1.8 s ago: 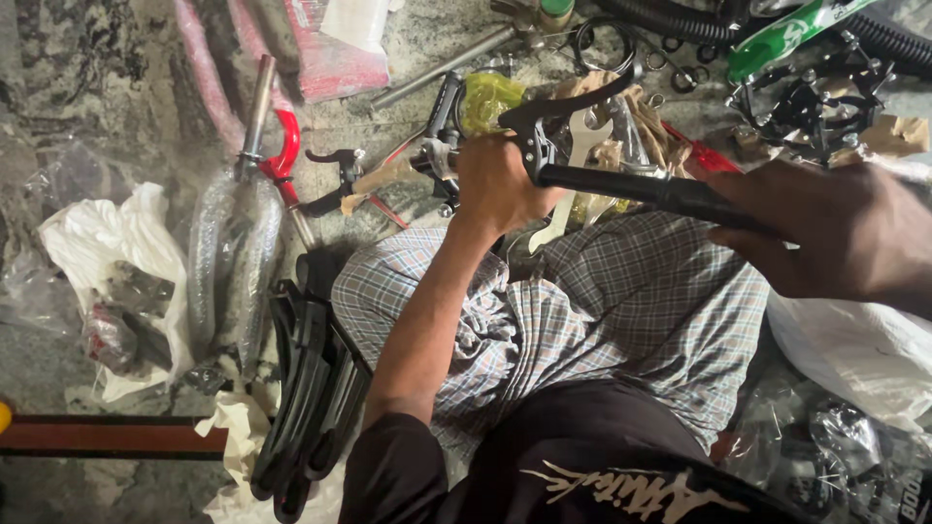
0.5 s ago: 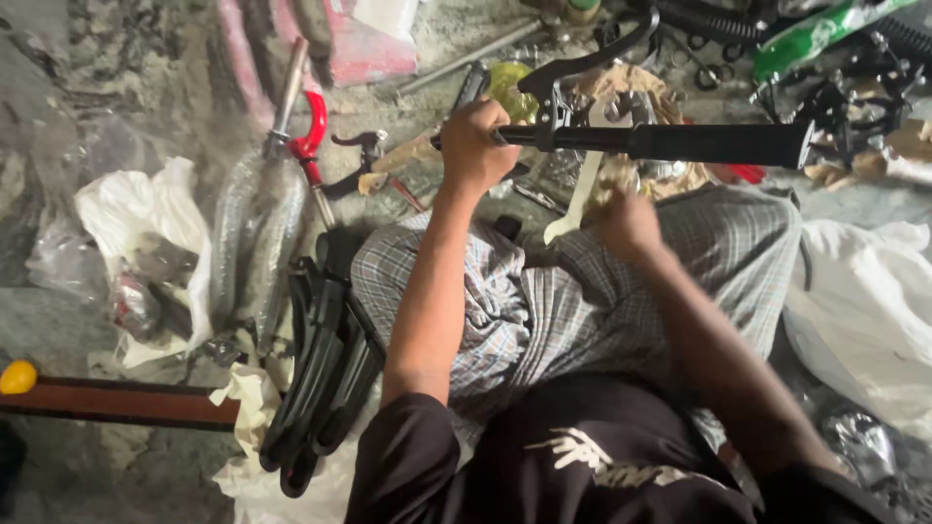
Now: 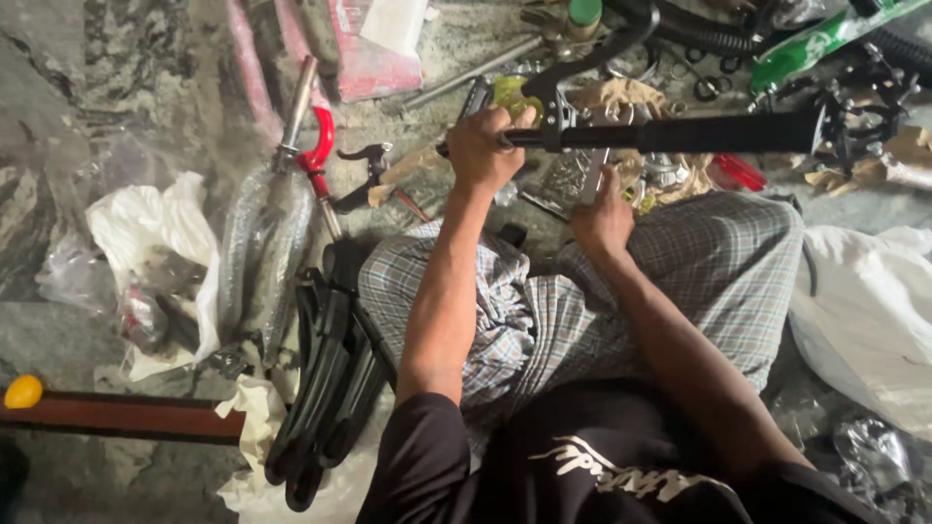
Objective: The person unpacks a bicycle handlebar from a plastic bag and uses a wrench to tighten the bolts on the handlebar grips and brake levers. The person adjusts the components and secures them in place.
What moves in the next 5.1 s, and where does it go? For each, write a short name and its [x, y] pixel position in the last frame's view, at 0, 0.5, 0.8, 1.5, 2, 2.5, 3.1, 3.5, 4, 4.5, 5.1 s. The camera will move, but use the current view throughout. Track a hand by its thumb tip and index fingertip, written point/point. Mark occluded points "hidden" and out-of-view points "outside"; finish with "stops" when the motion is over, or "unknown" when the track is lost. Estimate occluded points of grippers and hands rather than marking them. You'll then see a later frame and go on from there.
bicycle handlebar with black grips and brake levers: [466, 146] [477, 142] [476, 140] [465, 134] [468, 137] [473, 139] [457, 124] [432, 137] [430, 142] [421, 148] [421, 151]
flat silver open-ended wrench: [594, 175] [601, 178] [681, 157] [777, 131] [874, 104] [785, 129] [724, 146] [725, 153] [698, 145] [669, 137] [666, 128]
left hand: [534, 105]/[503, 132] [532, 98]/[503, 126] [533, 100]/[505, 128] [526, 93]/[500, 116] [530, 107]/[500, 130] [537, 115]/[524, 121] [544, 138]/[522, 122] [524, 130]/[515, 128] [535, 140]/[516, 131] [522, 134]/[503, 128] [519, 138]/[497, 126]
right hand: [581, 206]/[601, 171] [601, 200]/[604, 192] [718, 167]/[700, 174] [884, 112]/[872, 113] [799, 165]/[801, 125] [867, 156]/[876, 139] [788, 180]/[811, 173] [794, 156]/[798, 150] [851, 150]/[832, 138] [757, 165]/[740, 160] [750, 150]/[748, 140]

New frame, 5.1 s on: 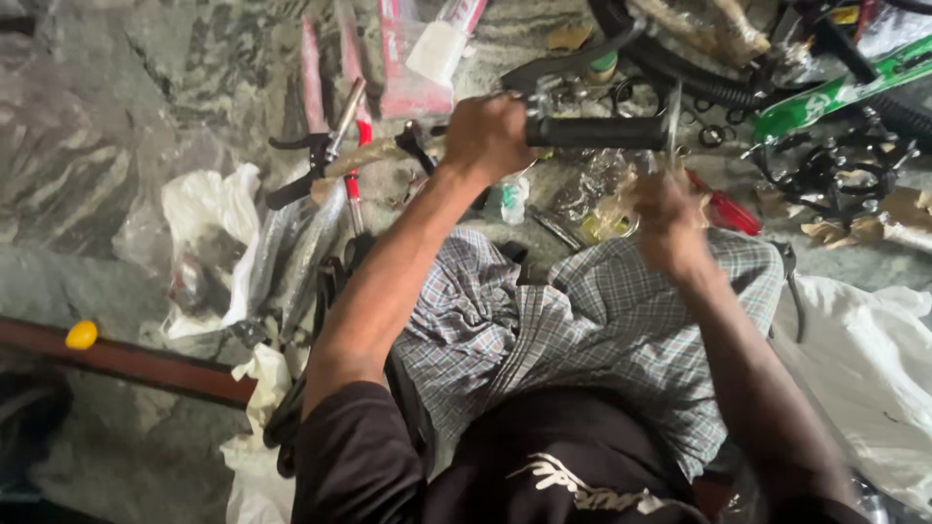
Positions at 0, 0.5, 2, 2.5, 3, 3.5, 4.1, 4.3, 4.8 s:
bicycle handlebar with black grips and brake levers: [437, 137] [453, 150] [463, 156] [480, 151] [476, 145] [523, 157] [573, 123] [551, 142] [566, 129]
flat silver open-ended wrench: [673, 146] [762, 149] [701, 132] [605, 210] [617, 212] stops
red three-way socket wrench: hidden hidden hidden [711, 179] [711, 179] [711, 179] [711, 179] [711, 179] [739, 181]
left hand: [525, 134]/[506, 121] [524, 142]/[515, 132] [519, 119]/[508, 139] [534, 120]/[523, 128] [537, 117]/[519, 127] [583, 151]/[568, 149] [512, 123]/[497, 116] [508, 109]/[507, 99] [531, 98]/[535, 103]
right hand: [747, 166]/[746, 157] [672, 187]/[681, 168] [647, 171]/[644, 170] [590, 209]/[593, 200] [615, 87]/[624, 81] [689, 157]/[693, 151] [703, 213]/[710, 184] [684, 222]/[683, 199] [755, 176]/[749, 170]

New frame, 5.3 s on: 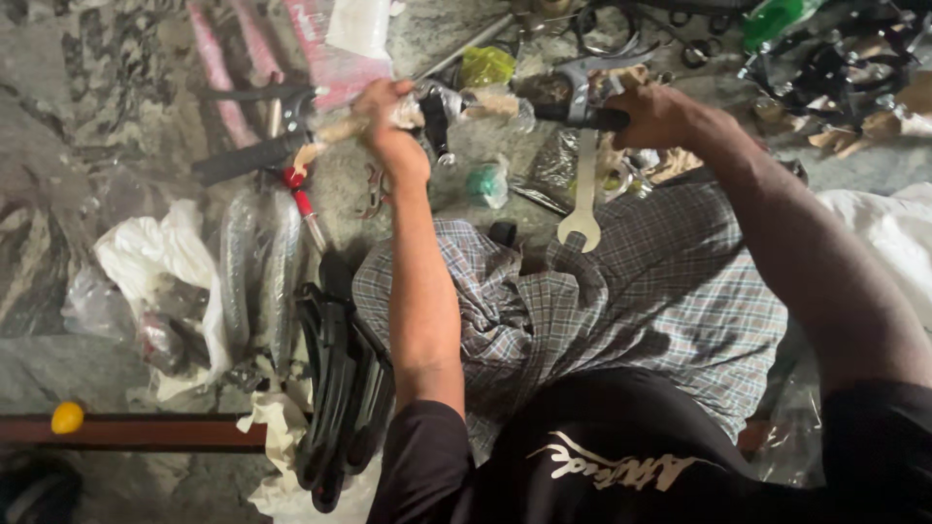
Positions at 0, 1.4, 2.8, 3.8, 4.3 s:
bicycle handlebar with black grips and brake levers: [437, 106] [453, 104] [479, 105] [479, 106] [469, 106]
left hand: [392, 96]/[391, 85] [433, 75]/[454, 89] [474, 74]/[482, 92] [269, 118]/[288, 114] [269, 180]/[277, 123]
right hand: [616, 143]/[612, 128] [728, 80]/[739, 68] [677, 95]/[671, 73] [529, 113]/[521, 95] [531, 122]/[519, 97]

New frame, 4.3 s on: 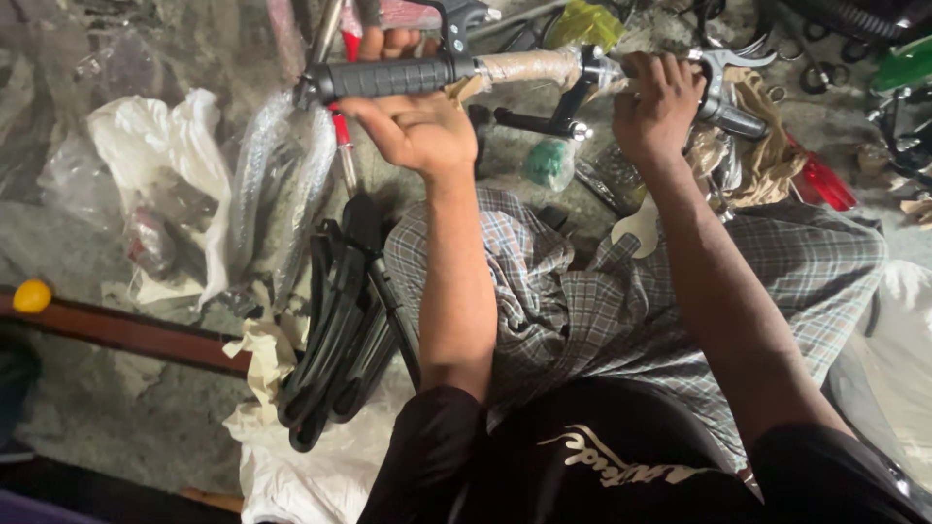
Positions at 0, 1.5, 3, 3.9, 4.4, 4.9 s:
bicycle handlebar with black grips and brake levers: [590, 70] [594, 68] [503, 53] [526, 61] [576, 67] [562, 67]
crumpled brown wrapping paper: [754, 146] [754, 146] [762, 121] [749, 116] [740, 143] [730, 131]
silver three-armed metal part: hidden hidden [652, 175] [652, 175] [623, 157] [635, 166]
long metal part in clear plastic: hidden hidden hidden hidden [673, 96] [632, 126]
left hand: [350, 106]/[372, 36] [578, 55]/[570, 69] [464, 31]/[489, 29] [501, 42]/[519, 36] [555, 60]/[566, 59] [548, 56]/[544, 37]
right hand: [634, 100]/[632, 67] [599, 201]/[593, 187] [702, 129]/[730, 97] [693, 120]/[687, 108] [630, 149]/[645, 124] [724, 140]/[745, 128]

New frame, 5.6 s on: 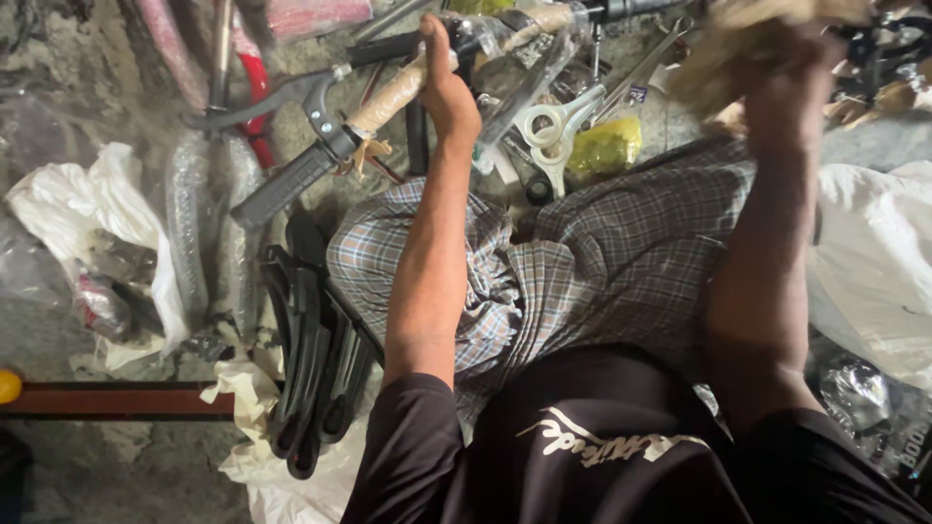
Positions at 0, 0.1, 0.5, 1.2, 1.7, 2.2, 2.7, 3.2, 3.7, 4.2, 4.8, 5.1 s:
red three-way socket wrench: hidden hidden [705, 57] [727, 37] [676, 30] [652, 40] [647, 47] [653, 51] [700, 29] [692, 11] [670, 19] [654, 34]
crumpled brown wrapping paper: [743, 51] [682, 71] [554, 168] stops
left hand: [433, 36]/[431, 15] [433, 34]/[432, 13] [446, 19]/[456, 18] [465, 45]/outside [467, 51]/[457, 1] [467, 40]/[457, 3] [466, 35]/[462, 4] [454, 26]/[459, 23] [456, 29]/[454, 17] [464, 46]/[459, 12] [468, 46]/[458, 17] [466, 34]/[458, 12]
right hand: [746, 51]/[751, 36] [682, 91]/[675, 67] [694, 66]/[715, 45] [730, 46]/[734, 43] [674, 43]/[676, 18] [655, 35]/[658, 35] [639, 62]/[637, 39] [626, 78]/[623, 36] [723, 11]/outside [682, 13]/outside [654, 29]/[652, 7] [644, 30]/[645, 38]

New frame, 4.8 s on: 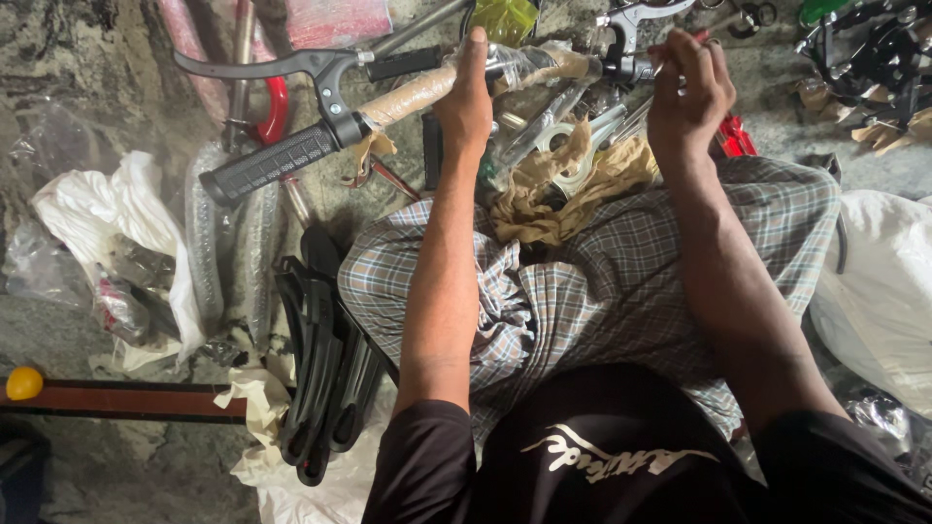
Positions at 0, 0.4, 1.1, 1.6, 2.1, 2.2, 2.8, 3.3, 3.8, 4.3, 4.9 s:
bicycle handlebar with black grips and brake levers: [484, 67] [485, 64] [491, 68] [489, 70] [489, 65] [486, 57] [489, 57] [494, 55] [492, 61] [477, 49] [473, 69]
red three-way socket wrench: [687, 47] [671, 60] [668, 64] [664, 66] [664, 60] [665, 55] [674, 50] [671, 57] [658, 52] [671, 17] [598, 9]
left hand: [483, 63]/[474, 33] [482, 51]/[474, 29] [484, 58]/[484, 23] [479, 60]/[478, 24] [488, 49]/[479, 22] [479, 44]/[475, 27] [478, 41]/[486, 53] [496, 40]/[490, 25] [490, 39]/[483, 21] [335, 74]/[329, 34] [373, 60]/[345, 31]
right hand: [671, 55]/[670, 34] [661, 56]/[662, 65] [683, 53]/[675, 59] [671, 46]/[670, 70] [671, 20]/[670, 72] [673, 25]/[692, 57] [649, 51]/[643, 79] [721, 69]/[671, 69] [636, 64]/[643, 50] [648, 35]/[653, 28] [610, 25]/[601, 14]

